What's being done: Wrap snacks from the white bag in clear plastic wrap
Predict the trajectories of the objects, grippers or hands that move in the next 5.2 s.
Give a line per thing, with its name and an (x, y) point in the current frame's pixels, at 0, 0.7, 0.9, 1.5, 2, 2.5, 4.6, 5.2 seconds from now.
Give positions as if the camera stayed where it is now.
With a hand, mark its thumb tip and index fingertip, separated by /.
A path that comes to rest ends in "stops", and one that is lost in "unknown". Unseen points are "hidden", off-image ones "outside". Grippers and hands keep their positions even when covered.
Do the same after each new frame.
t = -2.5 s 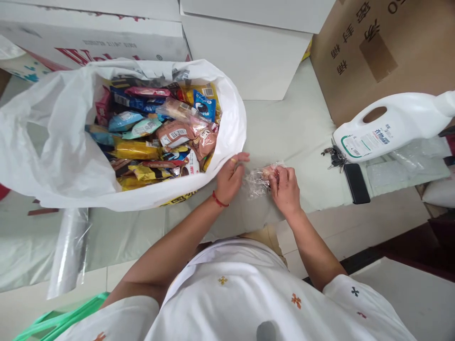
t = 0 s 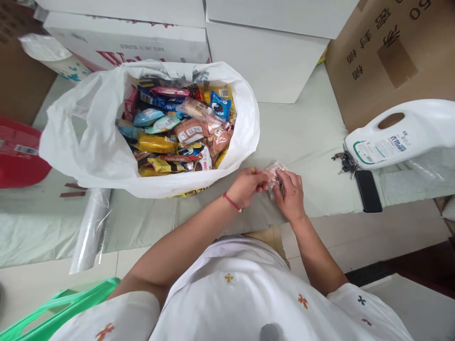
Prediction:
small snack packet with blue lettering: (275, 178) (278, 179) (276, 176) (276, 174) (292, 181) hidden hidden hidden
clear plastic wrap sheet: (274, 176) (277, 181) (274, 174) (276, 172) (292, 182) hidden hidden hidden
white paper cup with blue pattern: (62, 63) (62, 63) (62, 63) (62, 63) (62, 63) (62, 63) (261, 185) (305, 152)
bunch of crumpled plastic wrap wads: (43, 46) (43, 46) (43, 46) (43, 46) (43, 46) (43, 46) (229, 188) (296, 136)
left hand: (268, 175)/(266, 177) (271, 185)/(280, 171) (272, 201)/(284, 186) (265, 175)/(267, 171) (264, 200)/(266, 192) (193, 235)/(204, 230) (141, 216)/(173, 215) (277, 178)/(287, 156)
right hand: (274, 182)/(275, 170) (277, 179)/(278, 167) (280, 179)/(279, 166) (287, 189)/(294, 165) (298, 176)/(297, 173) (306, 126)/(306, 133) (264, 200)/(258, 188) (319, 139)/(301, 134)

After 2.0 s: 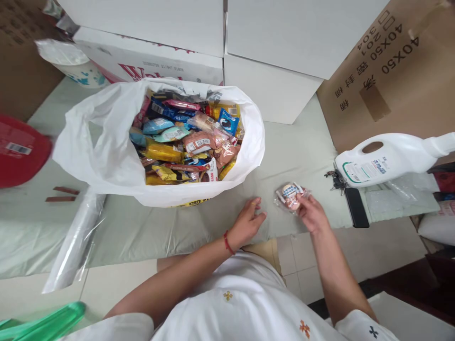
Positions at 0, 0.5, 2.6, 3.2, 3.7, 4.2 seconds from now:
white paper cup with blue pattern: (80, 69) (80, 69) (254, 196) (300, 164) (272, 118) (299, 109)
bunch of crumpled plastic wrap wads: (61, 52) (61, 52) (245, 200) (296, 155) hidden hidden
left hand: (265, 213)/(266, 206) (194, 247)/(204, 242) (178, 223)/(208, 223) (281, 192)/(292, 173) (204, 230)/(208, 238) (194, 229)/(200, 235)
right hand: (297, 191)/(295, 188) (305, 147)/(304, 152) (267, 213)/(260, 201) (316, 160)/(300, 153) (260, 122)/(273, 102) (302, 102)/(302, 96)

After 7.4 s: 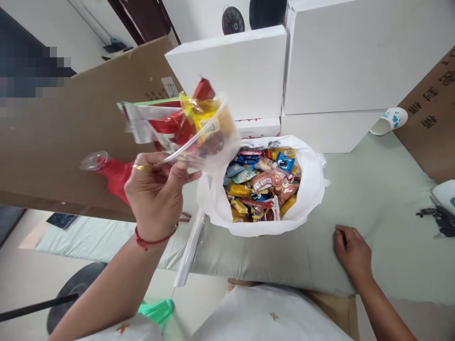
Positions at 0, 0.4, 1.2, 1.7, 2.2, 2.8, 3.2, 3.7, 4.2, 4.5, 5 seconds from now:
clear plastic tub: (206, 140) (247, 160) (407, 197) (377, 136) (378, 131) stops
bunch of assorted snack packets: (181, 121) (253, 165) (270, 178) stops
crumpled clear plastic wrap piece: hidden hidden hidden hidden hidden (331, 193) (321, 245) (315, 250) (325, 248) (319, 246) (314, 242)
left hand: (187, 162)/(179, 164) (247, 184)/(247, 179) (325, 245)/(323, 254) (279, 251)/(278, 260) (254, 249)/(259, 257) (274, 264)/(279, 273) (321, 247)/(315, 243) (316, 248)/(308, 253) (314, 247)/(311, 251) (314, 244)/(308, 254) (306, 241)/(302, 251)
right hand: (338, 233)/(335, 230) (338, 234)/(334, 231) (419, 237)/(417, 233) (362, 141)/(370, 140) (364, 185)/(359, 182) (330, 194)/(331, 195) (326, 247)/(326, 247) (315, 251)/(311, 243) (332, 246)/(327, 239) (327, 243)/(324, 244) (320, 245)/(322, 250)

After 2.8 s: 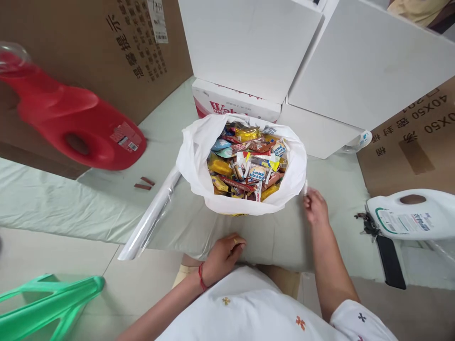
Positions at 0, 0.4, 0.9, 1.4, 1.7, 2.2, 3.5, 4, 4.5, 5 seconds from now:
crumpled clear plastic wrap piece: (305, 189) (288, 229) (283, 234) (291, 232) (287, 230) (284, 226) (279, 231) (287, 230) (285, 227) (280, 230)
left hand: (244, 243)/(246, 251) (290, 231)/(283, 228) (284, 231)/(275, 235) (285, 230)/(279, 234) (284, 228)/(275, 236) (278, 224)/(271, 233) (278, 223)/(270, 233) (275, 220)/(267, 226) (285, 227)/(275, 229) (288, 229)/(279, 218)
right hand: (304, 189)/(304, 190) (293, 232)/(291, 232) (284, 234)/(280, 227) (298, 231)/(294, 225) (295, 228)/(291, 229) (289, 230)/(288, 234) (287, 230)/(285, 235) (301, 234)/(296, 234) (306, 231)/(299, 229) (291, 233)/(286, 235)

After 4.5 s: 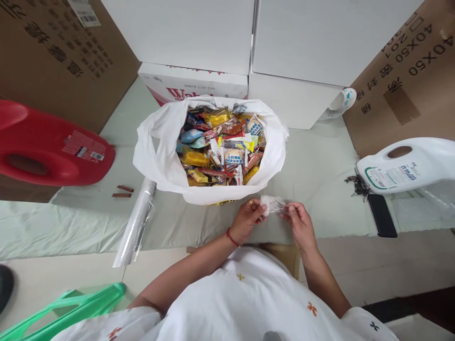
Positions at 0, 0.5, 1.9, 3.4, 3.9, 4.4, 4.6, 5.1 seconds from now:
crumpled clear plastic wrap piece: (272, 206) (267, 209) (301, 190) (287, 208) (291, 196) (295, 196) (291, 195) (288, 203)
left hand: (270, 205)/(263, 209) (273, 207)/(267, 198) (301, 217)/(294, 207) (286, 194)/(281, 201) (283, 193)/(280, 209) (288, 204)/(281, 210) (283, 200)/(278, 207) (279, 203)/(273, 207)
right hand: (293, 206)/(288, 205) (277, 210)/(274, 213) (296, 185)/(300, 183) (307, 193)/(304, 193) (303, 202)/(301, 203) (317, 196)/(307, 194) (299, 205)/(295, 203) (309, 199)/(300, 204)

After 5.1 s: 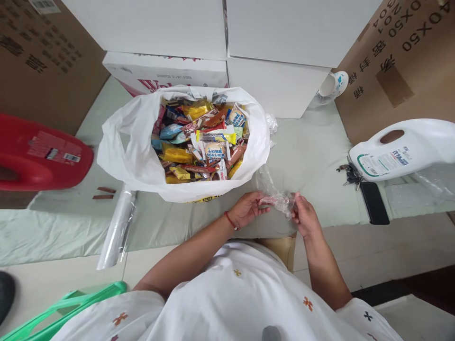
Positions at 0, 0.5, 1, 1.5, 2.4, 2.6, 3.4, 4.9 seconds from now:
crumpled clear plastic wrap piece: (275, 196) (283, 189) (282, 188) (275, 195) (289, 198) (288, 196) (290, 191) (282, 188)
left hand: (265, 196)/(260, 201) (262, 188)/(263, 202) (275, 207)/(266, 207) (265, 212)/(257, 215) (274, 195)/(268, 177) (274, 195)/(269, 178) (274, 194)/(276, 183) (274, 197)/(267, 176)
right hand: (297, 191)/(289, 196) (292, 201)/(289, 199) (299, 200)/(297, 198) (289, 205)/(290, 209) (326, 209)/(323, 210) (325, 186)/(320, 186) (305, 162)/(304, 166) (218, 149)/(217, 124)

